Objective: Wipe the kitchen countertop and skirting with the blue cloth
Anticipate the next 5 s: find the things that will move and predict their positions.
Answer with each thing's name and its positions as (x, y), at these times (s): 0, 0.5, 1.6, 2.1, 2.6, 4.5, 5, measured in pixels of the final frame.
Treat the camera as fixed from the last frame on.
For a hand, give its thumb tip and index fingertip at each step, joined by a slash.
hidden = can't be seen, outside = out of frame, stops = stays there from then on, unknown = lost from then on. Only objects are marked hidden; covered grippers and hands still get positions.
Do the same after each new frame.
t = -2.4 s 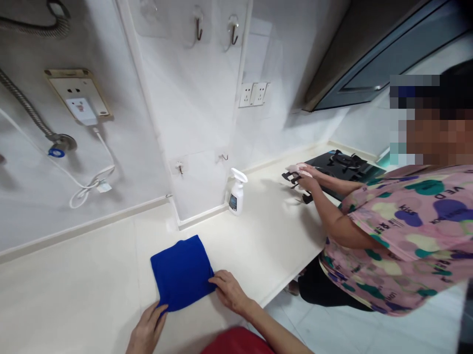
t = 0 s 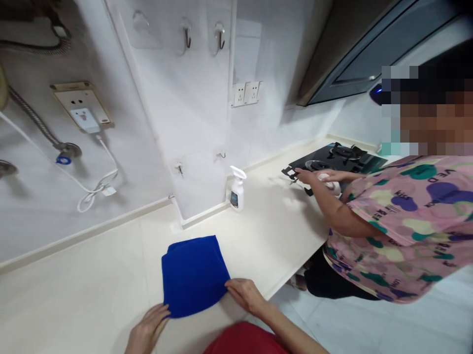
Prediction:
blue cloth: (194, 275) (190, 263) (163, 258) (169, 222) (168, 224) (167, 225) (182, 258)
left hand: (165, 318)/(168, 311) (156, 279)/(158, 273) (178, 259)/(168, 249) (175, 223)/(174, 214) (175, 227)/(173, 219) (172, 219)/(169, 212) (188, 253)/(184, 242)
right hand: (229, 284)/(222, 286) (223, 254)/(219, 252) (256, 274)/(250, 258) unknown

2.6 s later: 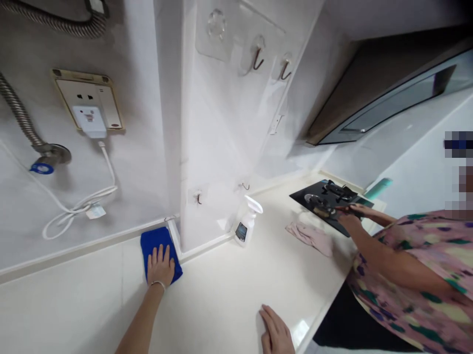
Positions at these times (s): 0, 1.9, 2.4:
blue cloth: (160, 255) (159, 256) (175, 309)
left hand: (169, 260)/(167, 247) (167, 248)/(163, 238) (184, 300)/(179, 282)

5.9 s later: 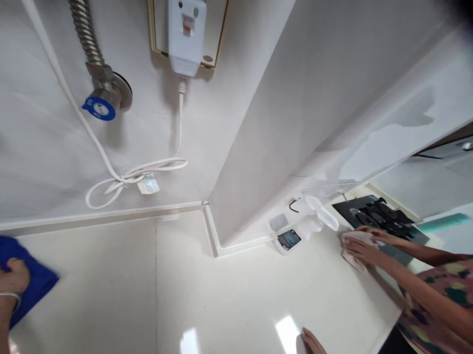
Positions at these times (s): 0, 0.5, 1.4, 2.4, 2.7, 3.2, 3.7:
blue cloth: (129, 250) (147, 250) (215, 333) (194, 278) (195, 252) (193, 235) (195, 241)

